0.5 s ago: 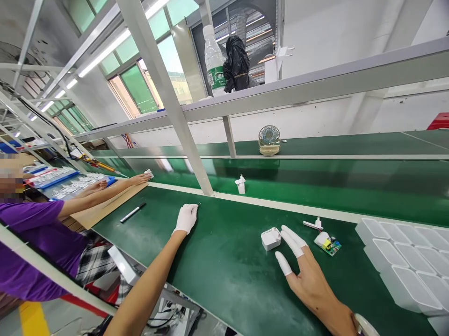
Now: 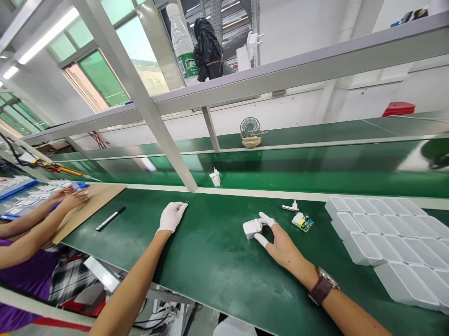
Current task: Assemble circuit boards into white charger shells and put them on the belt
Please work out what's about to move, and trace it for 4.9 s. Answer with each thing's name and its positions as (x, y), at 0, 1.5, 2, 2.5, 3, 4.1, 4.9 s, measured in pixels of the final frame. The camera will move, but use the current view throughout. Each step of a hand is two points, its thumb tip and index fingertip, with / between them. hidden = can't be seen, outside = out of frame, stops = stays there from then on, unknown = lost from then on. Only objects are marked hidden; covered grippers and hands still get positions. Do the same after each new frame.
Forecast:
white charger shell with plug cap: (253, 228) (264, 231) (263, 231) (260, 228) (260, 228) (255, 232) (255, 232)
left hand: (186, 205)/(185, 206) (275, 248)/(264, 215) (274, 247)/(262, 214) (268, 240)/(259, 215) (267, 240)/(259, 215) unknown
right hand: (259, 234)/(259, 215) (267, 230)/(263, 235) (265, 238)/(261, 238) (261, 238)/(257, 239) (262, 238)/(257, 238) (267, 235)/(266, 217) (265, 237)/(262, 217)

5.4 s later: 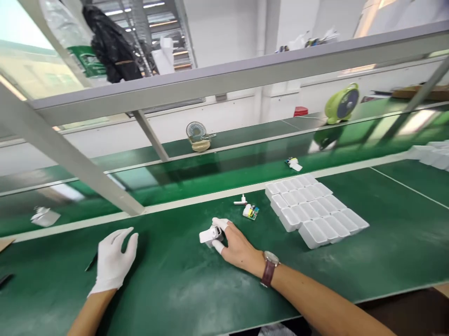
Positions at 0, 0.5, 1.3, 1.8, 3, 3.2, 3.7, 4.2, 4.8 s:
white charger shell with plug cap: (210, 235) (205, 237) (203, 233) (205, 231) (215, 226) (212, 233) (211, 239) (213, 244) (222, 245)
circuit board with white plug cap: (293, 164) (293, 164) (275, 160) (259, 167) (247, 201) stops
left hand: (136, 235)/(135, 229) (243, 217)/(251, 202) (264, 170)/(271, 164) (256, 170)/(253, 173) (219, 236)/(216, 218) (223, 248)/(209, 218) (220, 248)/(211, 227) (217, 248)/(211, 234) (231, 257)/(216, 226)
right hand: (217, 242)/(213, 220) (214, 249)/(213, 227) (208, 234)/(209, 229) (212, 243)/(215, 217) (221, 229)/(221, 219) (220, 231)/(218, 222) (219, 233)/(215, 238) (219, 231)/(220, 245) (222, 228)/(218, 237)

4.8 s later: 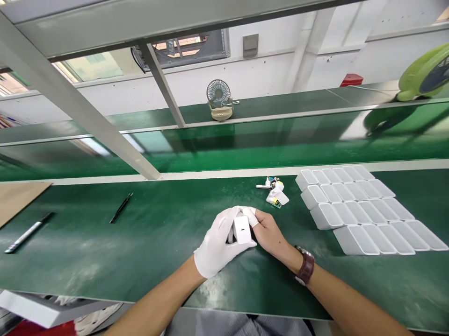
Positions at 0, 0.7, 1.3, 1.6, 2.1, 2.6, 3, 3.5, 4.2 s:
white charger shell with plug cap: (242, 230) (241, 230) (240, 231) (239, 231) (232, 228) (235, 230) (238, 233) (230, 219) (229, 228)
left hand: (251, 243)/(239, 209) (251, 247)/(239, 212) (251, 249)/(238, 212) (251, 249)/(238, 212) (244, 243)/(231, 210) (245, 244)/(234, 211) (248, 246)/(239, 214) (233, 226)/(234, 211) (228, 214)/(234, 214)
right hand: (245, 211)/(236, 218) (244, 213)/(238, 220) (244, 213)/(238, 219) (244, 213)/(238, 219) (246, 212)/(240, 220) (244, 214)/(239, 220) (243, 215)/(238, 223) (245, 215)/(238, 214) (239, 225)/(233, 214)

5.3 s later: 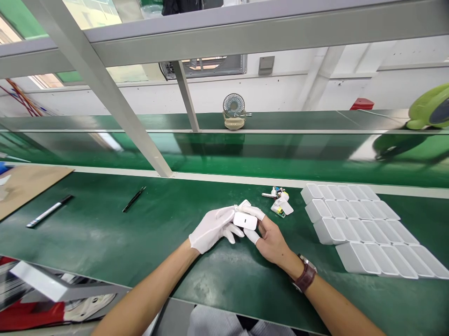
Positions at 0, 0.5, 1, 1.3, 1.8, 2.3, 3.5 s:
white charger shell with plug cap: (245, 219) (245, 220) (245, 214) (254, 215) (251, 215) (242, 219) (242, 216)
left hand: (236, 212)/(244, 210) (237, 212)/(243, 210) (241, 221)/(234, 197) (240, 225)/(233, 199) (239, 225)/(233, 204) (234, 209)/(238, 209) (239, 221)/(234, 200)
right hand: (246, 230)/(243, 209) (245, 231)/(243, 209) (245, 225)/(246, 204) (246, 226)/(248, 207) (248, 226)/(244, 209) (238, 228)/(247, 201) (241, 232)/(233, 216)

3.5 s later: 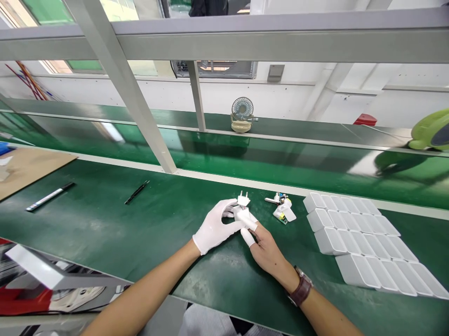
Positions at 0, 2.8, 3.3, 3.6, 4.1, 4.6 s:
white charger shell with plug cap: (246, 217) (246, 217) (247, 220) (250, 232) (244, 243) (242, 251)
blue-handled pliers: hidden (296, 237) (354, 255) (347, 243) (276, 262) (271, 263)
left hand: (243, 223)/(238, 201) (278, 270)/(279, 271) (252, 232)/(247, 205) (258, 243)/(252, 225) (241, 250)/(248, 231) (244, 265)/(241, 251)
right hand: (244, 234)/(237, 217) (287, 238)/(266, 220) (344, 257)/(338, 235) (335, 244)/(321, 228) (303, 268)/(300, 278) (296, 266)/(294, 278)

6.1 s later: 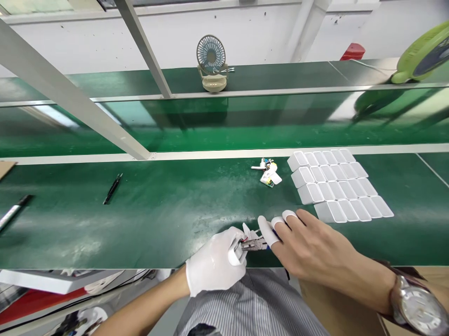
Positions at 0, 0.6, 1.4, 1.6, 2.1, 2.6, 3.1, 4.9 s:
white charger shell with plug cap: (238, 250) (238, 251) (241, 257) (245, 260) (249, 268) (246, 275) (244, 283) (247, 325)
blue-handled pliers: (263, 243) (262, 241) (261, 245) (261, 249) (266, 260) (268, 269) (264, 273) hidden
left hand: (239, 257)/(245, 245) (239, 258)/(246, 248) (246, 263)/(247, 257) (251, 270)/(251, 260) (257, 285)/(259, 269) unknown
right hand: (279, 234)/(275, 237) (276, 239)/(261, 230) (272, 238)/(277, 244) (270, 245)/(275, 246) (278, 254)/(285, 261) (283, 263)/(284, 264) (282, 269)/(291, 277) unknown

